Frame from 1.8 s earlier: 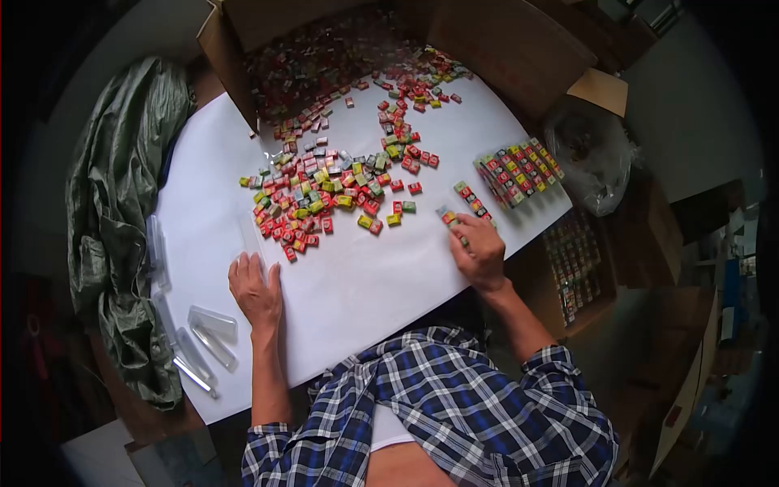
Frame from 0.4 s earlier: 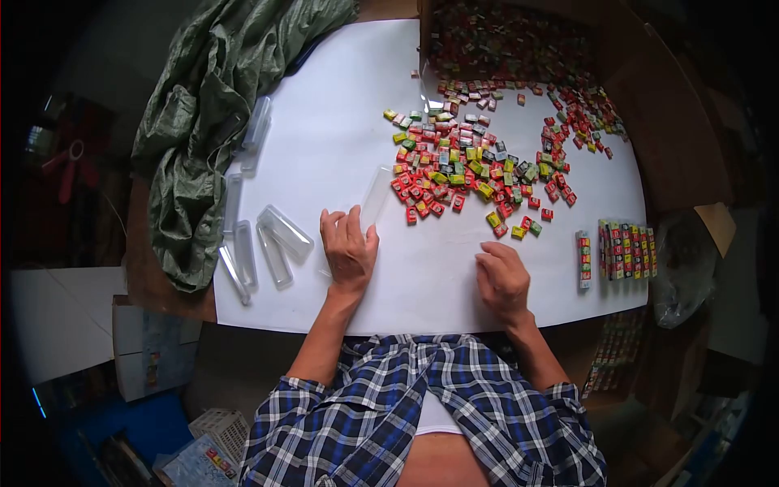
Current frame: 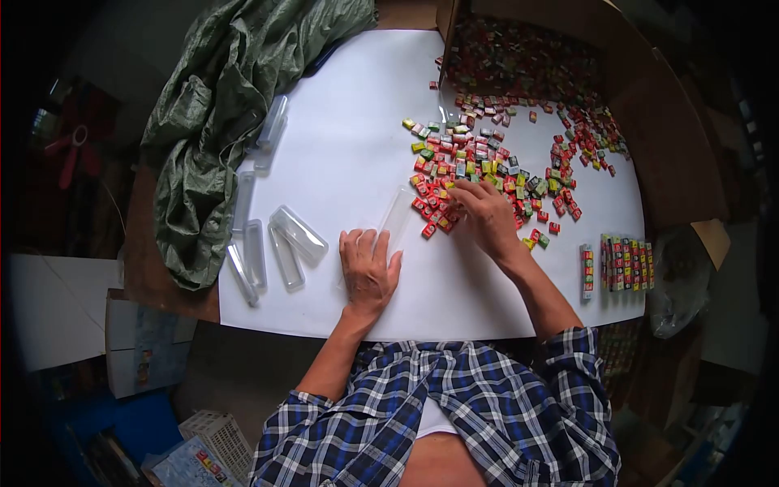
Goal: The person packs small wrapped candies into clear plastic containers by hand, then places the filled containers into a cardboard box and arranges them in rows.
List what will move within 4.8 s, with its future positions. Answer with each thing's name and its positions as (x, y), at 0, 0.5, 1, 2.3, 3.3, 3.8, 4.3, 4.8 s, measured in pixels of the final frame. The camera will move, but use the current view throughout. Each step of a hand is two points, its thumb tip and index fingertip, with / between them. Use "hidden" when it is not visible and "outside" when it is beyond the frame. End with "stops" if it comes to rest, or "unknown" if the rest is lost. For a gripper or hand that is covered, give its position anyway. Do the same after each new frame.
clear plastic container: hidden hidden hidden (413, 259) (468, 276) stops
yellow wrapped candy: (528, 244) (528, 244) (528, 244) (528, 244) (498, 262) (477, 248) stops
yellow wrapped candy: (506, 230) (506, 230) (506, 230) (506, 230) (506, 230) (507, 228) (483, 262) (475, 298)
left hand: (395, 256)/(385, 232) (389, 235)/(386, 213) (389, 226)/(383, 212) (421, 258)/(428, 262) (458, 321)/(462, 309) (458, 315)/(465, 306) (456, 315)/(464, 307) (458, 313)/(469, 301)
right hand: (465, 204)/(456, 192) (493, 219)/(494, 208) (640, 270)/(647, 259) (519, 283)/(519, 275) (500, 272)/(504, 265) (497, 242)/(500, 236) (487, 272)/(489, 265) (515, 251)/(516, 242)

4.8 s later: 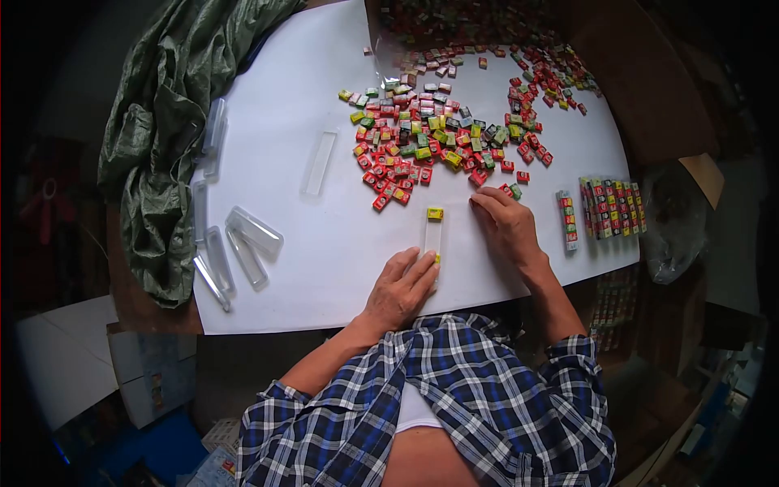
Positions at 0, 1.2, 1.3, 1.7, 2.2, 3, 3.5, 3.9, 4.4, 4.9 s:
red wrapped candy: (473, 200) (435, 223) stops
red wrapped candy: (477, 178) (440, 234) (432, 249) (433, 262) stops
yellow wrapped candy: hidden hidden hidden hidden (453, 159) (446, 155) (434, 225) (432, 234) stops
yellow wrapped candy: hidden hidden hidden hidden hidden hidden hidden hidden (416, 159) (441, 230)
right hand: (479, 208)/(477, 199) (449, 239)/(450, 229) (443, 249)/(443, 240) (443, 225)/(444, 219) (473, 185)/(473, 174) (452, 165)/(452, 155) (446, 234)/(445, 227) (437, 243)/(437, 236) (425, 164)/(421, 158) (444, 231)/(443, 222)

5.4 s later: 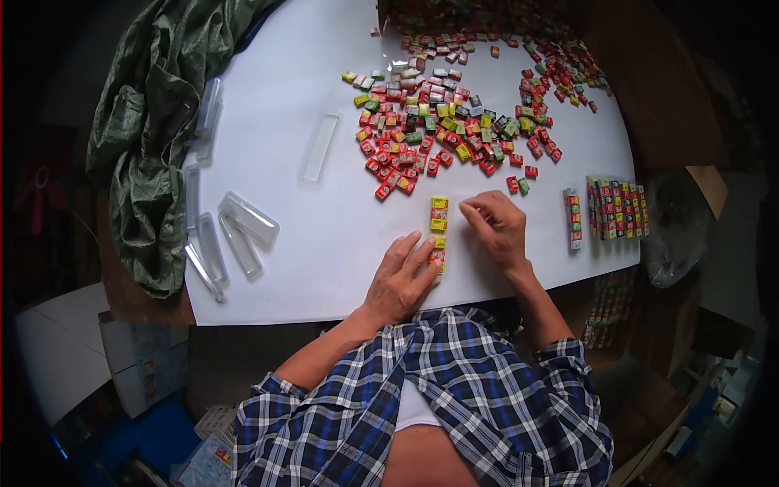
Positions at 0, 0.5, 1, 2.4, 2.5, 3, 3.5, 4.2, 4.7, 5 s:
clear plastic container: (438, 235) (438, 235) (439, 236) (450, 228) (473, 230) (575, 215) stops
clear plastic container: (319, 149) (319, 149) (319, 149) (319, 149) (319, 149) (319, 149) (317, 145) (433, 249) (442, 235) (441, 234)
yellow wrapped candy: (439, 203) (439, 203) (439, 203) (439, 208) (462, 208) (571, 193) stops
red wrapped candy: (438, 214) (438, 214) (438, 214) (443, 218) (466, 217) (573, 202) stops
yellow wrapped candy: (438, 225) (438, 225) (438, 225) (447, 228) (471, 227) (574, 213) stops
red wrapped candy: (488, 167) (494, 160) (482, 167) (454, 236) (476, 234) (533, 226) (576, 220) stops
green wrapped candy: hidden hidden hidden hidden hidden hidden hidden (486, 123) (473, 201) (443, 224)
left hand: (433, 279)/(437, 263) (434, 279)/(437, 264) (433, 280)/(438, 265) (435, 300)/(443, 291) (436, 299)/(444, 290) (423, 284)/(434, 274) (318, 159)/(305, 146) (410, 262)/(414, 254) (431, 246)/(437, 239) (434, 280)/(436, 268)
right hand: (466, 209)/(468, 203) (493, 163)/(499, 151) (486, 164)/(489, 155) (450, 239)/(458, 222) (479, 237)/(487, 221) (570, 220)/(580, 212) (512, 219)/(516, 206) (484, 130)/(489, 126) (477, 207)/(475, 200) (455, 227)/(451, 219)

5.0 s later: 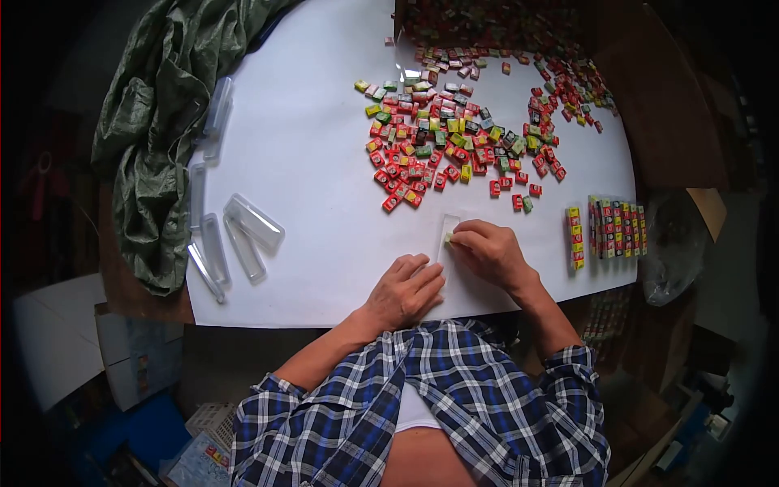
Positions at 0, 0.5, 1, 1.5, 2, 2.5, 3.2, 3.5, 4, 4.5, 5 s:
green wrapped candy: (448, 239) (452, 215) stops
green wrapped candy: hidden (470, 142) (479, 171) (440, 264) hidden hidden (441, 275) stops
red wrapped candy: (494, 189) (494, 189) (494, 189) (494, 189) (481, 204) (450, 223) stops
red wrapped candy: (505, 184) (505, 184) (505, 184) (505, 184) (505, 184) (506, 181) (445, 260) stops
yellow wrapped candy: (466, 173) (466, 173) (466, 173) (466, 173) (466, 173) (466, 173) (466, 173) (466, 172) (447, 239) stops
right hand: (459, 242)/(456, 235) (471, 156)/(472, 146) (477, 185)/(478, 167) (452, 260)/(454, 255) (484, 212)/(489, 206) (502, 191)/(506, 185) (456, 259)/(458, 252) (469, 183)/(473, 172) (459, 245)/(458, 235) (466, 163)/(465, 151) (471, 155)/(468, 143)

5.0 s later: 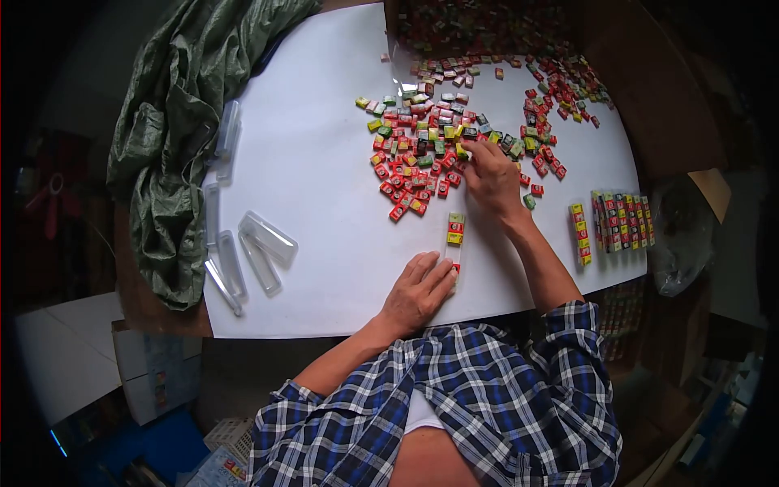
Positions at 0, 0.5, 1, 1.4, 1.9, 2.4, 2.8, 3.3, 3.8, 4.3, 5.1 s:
clear plastic container: (453, 250) (453, 249) (453, 248) (453, 249) (453, 249) (453, 249) (452, 251) (452, 251) (453, 248) (475, 240) (585, 239)
yellow wrapped candy: (454, 239) (454, 239) (454, 239) (454, 239) (454, 239) (454, 239) (454, 239) (454, 239) (453, 239) (472, 237) hidden
yellow wrapped candy: (463, 151) (462, 214) (451, 255) (451, 255) (452, 259) (452, 259) (452, 259) (452, 259) hidden hidden hidden
red wrapped candy: (517, 206) (517, 206) (517, 206) (517, 206) (489, 222) (453, 249) (452, 250) (452, 250) (452, 250) hidden hidden
left hand: (448, 290)/(454, 273) (449, 291)/(450, 274) (449, 291)/(451, 274) (449, 291)/(451, 275) (447, 290)/(451, 277) (450, 299)/(453, 284) outside/(551, 465) outside outside/(570, 482) (473, 346)/(487, 319) (535, 259)/(539, 238)
right hand: (470, 161)/(466, 149) (472, 224)/(469, 211) (460, 262)/(459, 254) (464, 259)/(463, 254) (492, 229)/(494, 222) (457, 252)/(458, 248) (462, 244)/(462, 241) (463, 242)/(464, 240) (451, 252)/(464, 227) (480, 261)/(487, 248) (586, 263)/(607, 253)

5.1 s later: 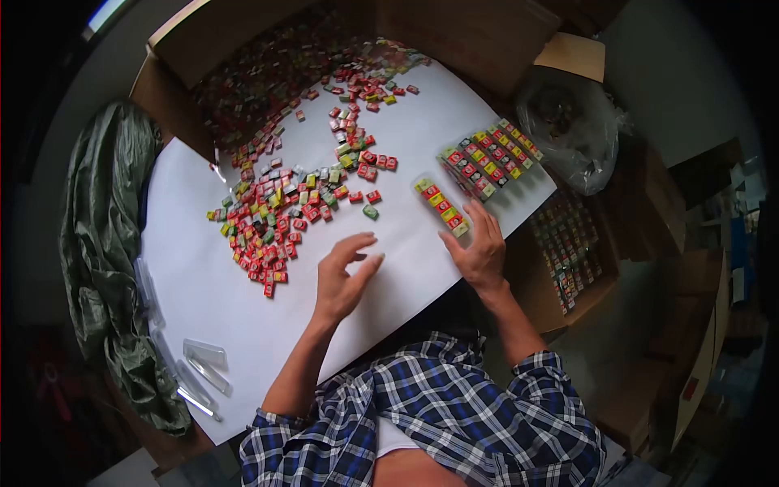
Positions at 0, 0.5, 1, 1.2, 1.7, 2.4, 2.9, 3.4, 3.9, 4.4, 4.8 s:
stack of candy-filled containers: (469, 173) (469, 173) (473, 190) (480, 197) (502, 220) (497, 215) (526, 242) (581, 285) (570, 285) stops
left hand: (383, 266)/(378, 244) (443, 147)/(424, 139) (456, 165)/(439, 163) (466, 172)/(444, 168) (486, 192)/(466, 191) (499, 198)/(479, 200) (523, 222)/(512, 215) (516, 273)/(526, 263) stops
right hand: (453, 231)/(468, 208) (488, 217)/(504, 206) (489, 225)/(505, 212) (495, 235)/(513, 215) (504, 254)/(527, 223) (500, 247)/(513, 225) (529, 261)/(537, 243) (583, 299)/(591, 285) (576, 297)/(579, 281) stops

